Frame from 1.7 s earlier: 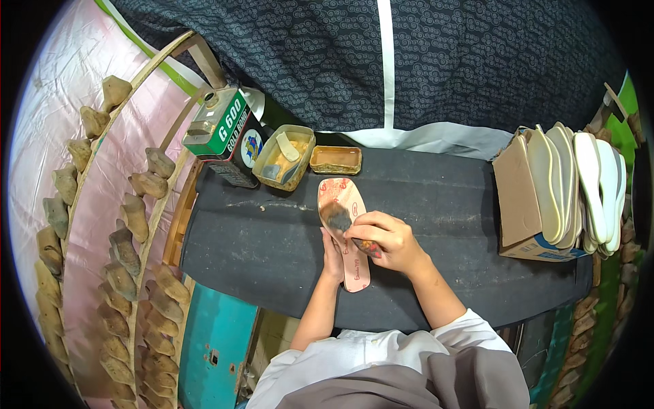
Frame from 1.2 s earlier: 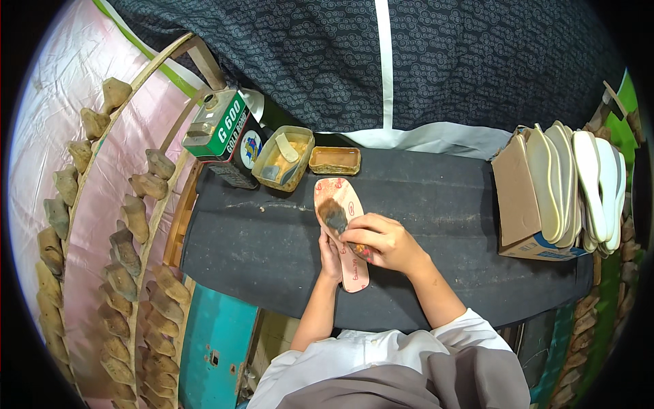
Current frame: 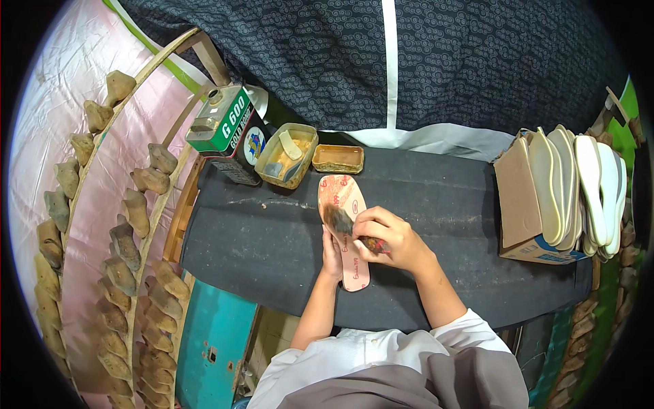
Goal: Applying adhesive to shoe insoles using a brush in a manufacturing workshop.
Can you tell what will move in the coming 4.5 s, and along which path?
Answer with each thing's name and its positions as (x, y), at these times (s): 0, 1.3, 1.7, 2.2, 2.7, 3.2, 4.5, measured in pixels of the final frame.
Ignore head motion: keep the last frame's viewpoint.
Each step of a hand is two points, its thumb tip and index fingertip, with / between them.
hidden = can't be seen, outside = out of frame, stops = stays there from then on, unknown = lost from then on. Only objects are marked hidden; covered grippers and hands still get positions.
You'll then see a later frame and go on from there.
pink insole with red print: (344, 230) (341, 231) (340, 230) (331, 228) (330, 229) (337, 231) (337, 232)
glue brush with red handle: (356, 232) (361, 223) (362, 225) (358, 233) (356, 225) (365, 213) (350, 229)
left hand: (321, 227)/(345, 215) (318, 227)/(347, 214) (309, 229)/(340, 213) (306, 228)/(331, 209) (306, 230)/(332, 209) (310, 230)/(346, 216) (304, 232)/(338, 214)
right hand: (358, 249)/(358, 239) (362, 239)/(363, 225) (360, 242)/(363, 226) (368, 245)/(359, 231) (363, 239)/(357, 225) (374, 228)/(369, 216) (363, 245)/(354, 233)

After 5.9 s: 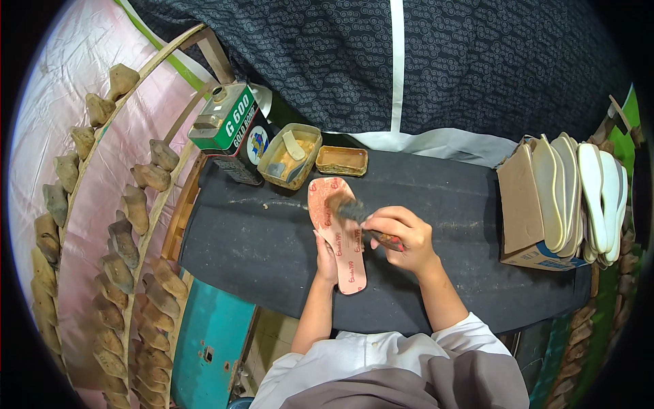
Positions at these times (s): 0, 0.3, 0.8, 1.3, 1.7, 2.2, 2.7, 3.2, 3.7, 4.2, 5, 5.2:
pink insole with red print: (339, 233) (346, 235) (347, 236) (345, 236) (345, 236) (344, 235) (326, 231) (316, 227) (307, 228) stops
glue brush with red handle: (368, 224) (372, 207) (381, 201) (365, 211) (364, 208) (365, 217) (348, 244) (354, 278) (359, 161) (354, 158) (362, 154) (370, 154)
left hand: (311, 233)/(343, 218) (318, 231)/(355, 218) (317, 233)/(354, 221) (316, 231)/(352, 218) (316, 232)/(351, 220) (314, 231)/(351, 216) (295, 230)/(326, 214) (289, 225)/(325, 211) (278, 234)/(315, 214) (281, 232)/(316, 213) stops
right hand: (372, 239)/(365, 228) (378, 225)/(373, 214) (382, 223)/(378, 209) (371, 234)/(367, 219) (370, 233)/(363, 219) (371, 236)/(368, 222) (361, 254)/(348, 244) (371, 284)/(352, 278) (372, 166)/(363, 157) (366, 159)/(359, 153) (378, 157)/(370, 150) (386, 156)/(379, 149)

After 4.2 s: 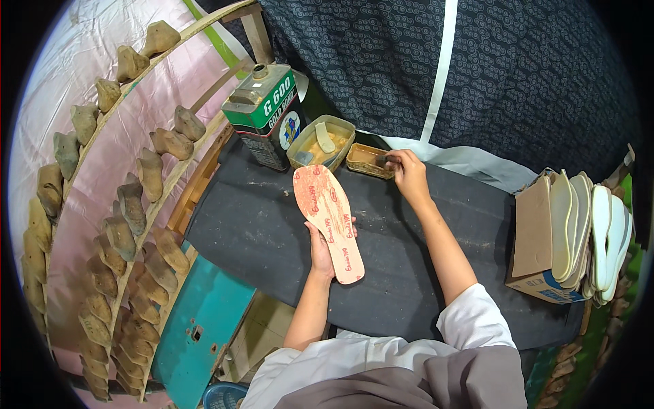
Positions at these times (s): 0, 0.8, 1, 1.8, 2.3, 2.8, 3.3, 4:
pink insole with red print: (329, 222) (332, 223) (332, 223) (333, 223) (343, 223) (350, 225) (348, 224) (343, 226)
glue brush with red handle: (385, 161) (395, 158) (401, 159) (372, 204) (368, 227) (367, 235) (368, 232) (364, 226)
left hand: (302, 223)/(340, 209) (306, 223)/(343, 212) (306, 222)/(343, 210) (313, 223)/(341, 210) (321, 226)/(342, 212) (329, 228)/(350, 217) (329, 228)/(351, 219) (323, 228)/(343, 215)
right hand: (397, 163)/(391, 156) (409, 164)/(403, 155) (416, 164)/(411, 156) (378, 222)/(372, 207) (366, 236)/(374, 222) (365, 238)/(372, 227) (364, 233)/(373, 221) (363, 233)/(368, 220)

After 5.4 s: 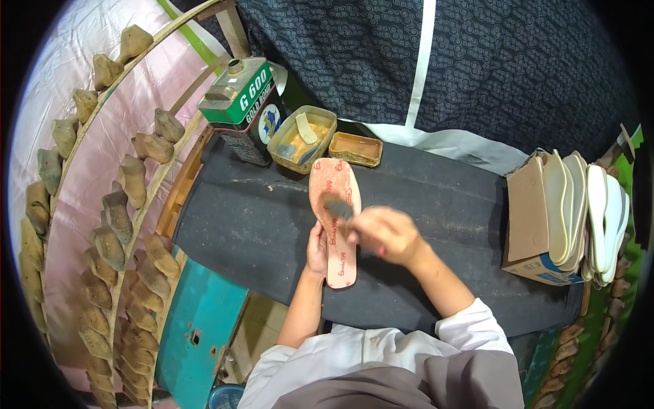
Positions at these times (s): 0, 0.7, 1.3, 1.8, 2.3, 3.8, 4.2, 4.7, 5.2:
pink insole with red print: (337, 220) (338, 217) (337, 216) (329, 214) (319, 211) (300, 216) stops
glue brush with red handle: (353, 223) (376, 183) (375, 176) (364, 184) (359, 211) (356, 255) (348, 268) (353, 266) (355, 263)
left hand: (314, 223)/(340, 211) (315, 219)/(346, 211) (311, 217)/(346, 210) (306, 217)/(340, 208) (296, 217)/(320, 201) (276, 223)/(309, 201) (275, 223)/(310, 200) (271, 225)/(309, 200) (269, 226)/(304, 201)
right hand: (358, 235)/(355, 222) (374, 185)/(384, 176) (374, 176)/(386, 167) (361, 191)/(370, 176) (359, 212)/(362, 202) (357, 258)/(358, 247) (361, 273)/(349, 265) (364, 272)/(353, 265) (370, 269)/(353, 264)

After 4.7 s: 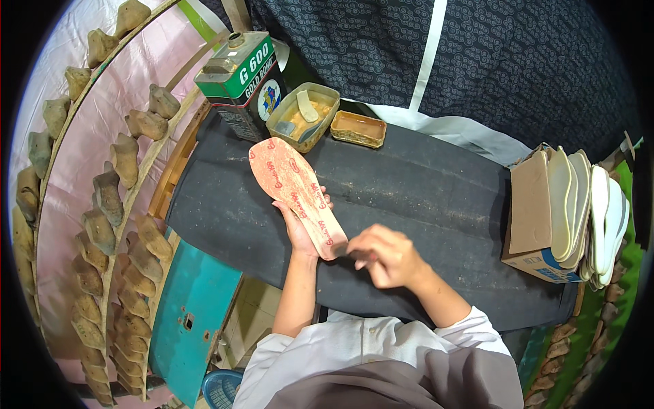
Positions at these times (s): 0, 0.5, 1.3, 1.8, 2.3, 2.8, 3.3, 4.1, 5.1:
pink insole with red print: (297, 196) (293, 197) (288, 201) (287, 201) (317, 197) (319, 197) (294, 198) (331, 199) (295, 196)
glue brush with red handle: (355, 252) (357, 248) (364, 235) (357, 249) (365, 231) (364, 224) (354, 242) (393, 193) (348, 255)
left hand: (268, 205)/(308, 180) (266, 206)/(303, 181) (262, 213)/(300, 185) (261, 214)/(293, 184) (289, 201)/(333, 188) (293, 204)/(323, 185) (269, 208)/(298, 184) (307, 202)/(342, 192) (267, 203)/(305, 183)
right hand: (365, 258)/(355, 250) (372, 255)/(355, 249) (376, 237)/(361, 232) (371, 254)/(357, 250) (383, 237)/(366, 225) (379, 236)/(365, 223) (371, 245)/(355, 237) (391, 216)/(398, 195) (363, 259)/(346, 250)

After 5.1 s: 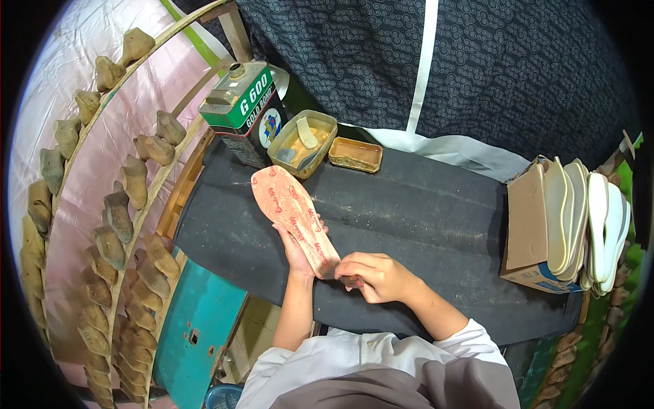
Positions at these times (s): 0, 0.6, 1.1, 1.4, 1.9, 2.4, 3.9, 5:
pink insole with red print: (295, 220) (308, 220) (307, 220) (310, 220) (280, 241) (213, 361) (239, 399) (249, 391)
glue brush with red handle: (342, 276) (368, 155) (361, 158) (362, 158) (362, 158) (362, 158) hidden hidden
left hand: (269, 227)/(305, 207) (280, 226)/(318, 209) (280, 224)/(318, 209) (287, 222)/(317, 207) (268, 254)/(284, 229) (228, 376)/(219, 358) (251, 405)/(252, 405) (259, 394)/(261, 394)
right hand: (358, 279)/(341, 271) (383, 161)/(375, 152) (372, 172)/(369, 156) (376, 178)/(390, 156) (316, 286)/(325, 240) (267, 370)/(242, 349) (260, 390)/(244, 383) (261, 379)/(247, 374)

